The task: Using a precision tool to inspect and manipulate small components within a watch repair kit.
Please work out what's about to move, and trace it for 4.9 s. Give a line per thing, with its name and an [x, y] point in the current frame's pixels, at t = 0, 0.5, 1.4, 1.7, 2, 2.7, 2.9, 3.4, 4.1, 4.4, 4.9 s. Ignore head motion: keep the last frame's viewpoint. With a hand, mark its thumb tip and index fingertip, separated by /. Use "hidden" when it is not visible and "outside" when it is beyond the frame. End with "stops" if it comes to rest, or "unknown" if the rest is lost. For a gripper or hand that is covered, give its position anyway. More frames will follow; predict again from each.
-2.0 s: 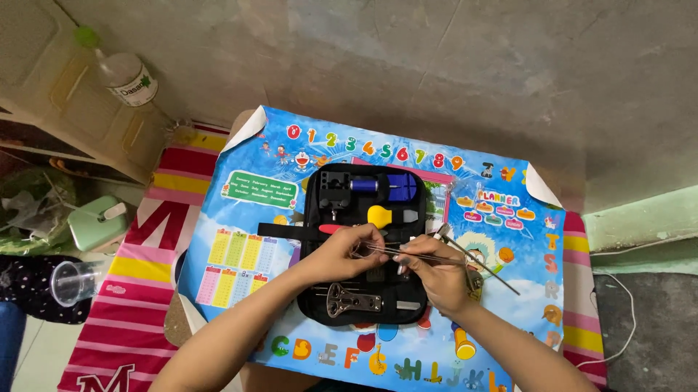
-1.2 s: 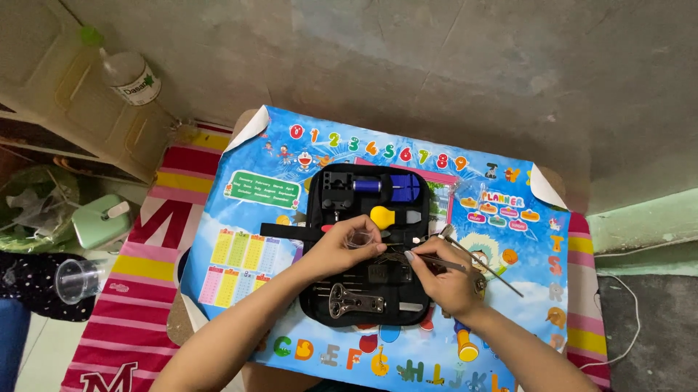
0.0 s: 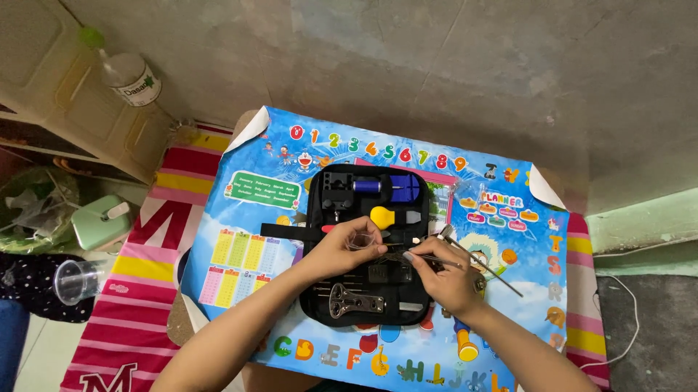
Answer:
metal tweezers: [425, 257] [425, 255] [423, 256] [427, 254] [428, 254] [437, 256] [440, 263] [434, 258] [421, 260] [421, 257] [436, 266]
right hand: [411, 249]/[409, 254] [411, 248]/[410, 250] [409, 249]/[410, 252] [412, 247]/[414, 249] [414, 246]/[414, 251] [420, 250]/[422, 254] [425, 259]/[427, 263] [411, 253]/[414, 251] [401, 253]/[400, 254] [402, 253]/[401, 253] [410, 266]/[417, 269]

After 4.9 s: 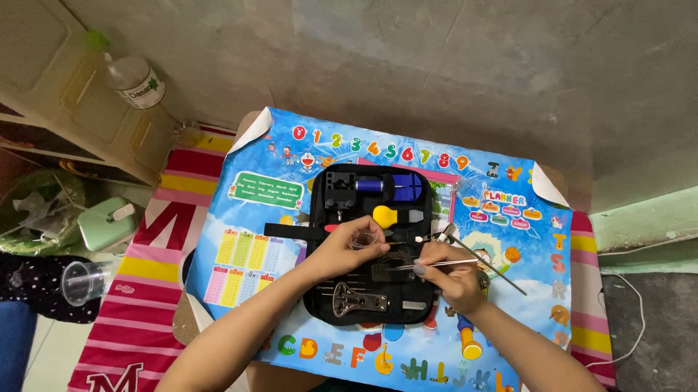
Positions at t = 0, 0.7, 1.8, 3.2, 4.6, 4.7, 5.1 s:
metal tweezers: [438, 264] [438, 247] [434, 257] [428, 257] [420, 253] [418, 256] [440, 263]
right hand: [412, 264]/[419, 267] [420, 245]/[424, 244] [415, 251]/[415, 254] [415, 248]/[413, 252] [402, 253]/[406, 252] [397, 256]/[402, 252] [418, 257]/[423, 255]

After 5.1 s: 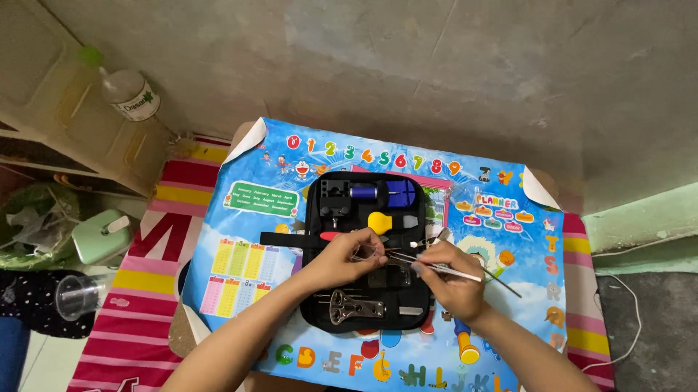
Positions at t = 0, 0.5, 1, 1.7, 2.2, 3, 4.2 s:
metal tweezers: [436, 268] [423, 259] [444, 251] [418, 261] [441, 251] [433, 255] [421, 260]
right hand: [414, 262]/[419, 260] [410, 253]/[410, 257] [425, 246]/[429, 250] [401, 262]/[408, 260] [420, 249]/[423, 252] [412, 253]/[412, 253] [403, 260]/[403, 256]

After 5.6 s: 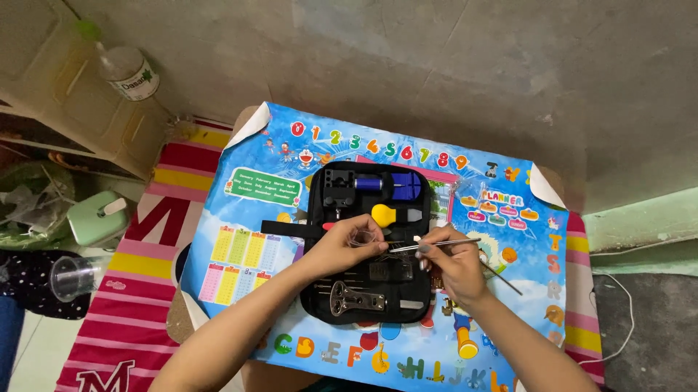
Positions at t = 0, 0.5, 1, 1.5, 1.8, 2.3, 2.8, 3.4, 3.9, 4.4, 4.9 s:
metal tweezers: [436, 244] [436, 247] [438, 239] [431, 252] [431, 251] [427, 253] [439, 244] [446, 244] [433, 254] [445, 251] [421, 249]
small clear plastic container: [361, 237] [371, 250] [364, 242] [362, 241] [363, 240] [362, 241] stops

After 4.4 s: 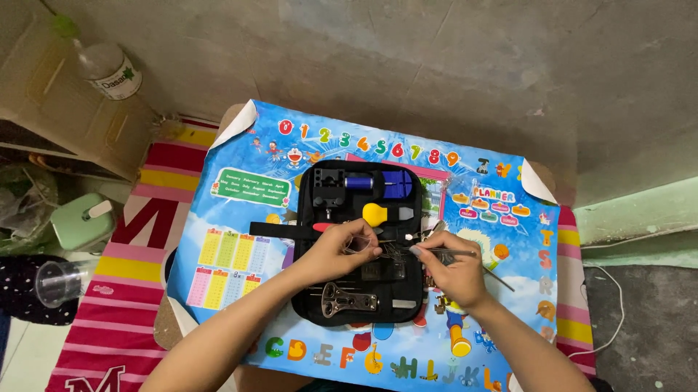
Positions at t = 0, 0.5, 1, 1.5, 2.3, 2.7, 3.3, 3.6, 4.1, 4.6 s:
metal tweezers: [437, 250] [414, 250] [424, 250] [442, 254] [437, 251] [431, 253] [449, 245] [431, 256] [437, 247] [431, 247]
right hand: [416, 245]/[417, 248] [398, 248]/[402, 245] [410, 246]/[413, 249] [421, 251]/[422, 253] [420, 250]/[420, 255] [417, 250]/[416, 252] [424, 244]/[423, 247] [415, 253]/[415, 254] [417, 243]/[418, 246] [413, 243]/[410, 246]

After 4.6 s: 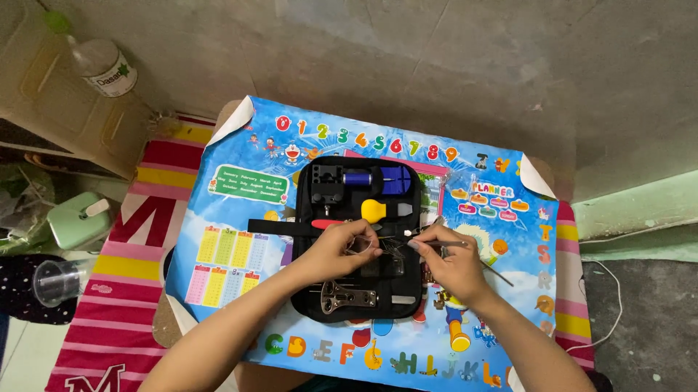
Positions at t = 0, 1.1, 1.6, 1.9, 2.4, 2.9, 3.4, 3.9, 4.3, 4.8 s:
metal tweezers: [431, 243] [424, 246] [426, 246] [426, 247] [442, 251] [422, 250] [438, 254] [433, 264] [426, 265] [404, 224]
right hand: [412, 239]/[410, 242] [409, 242]/[409, 245] [411, 240]/[410, 243] [412, 241]/[411, 245] [414, 255]/[416, 256] [402, 251]/[407, 247] [415, 256]/[416, 256] [410, 263]/[411, 268] [407, 266]/[410, 265] [425, 236]/[405, 230]

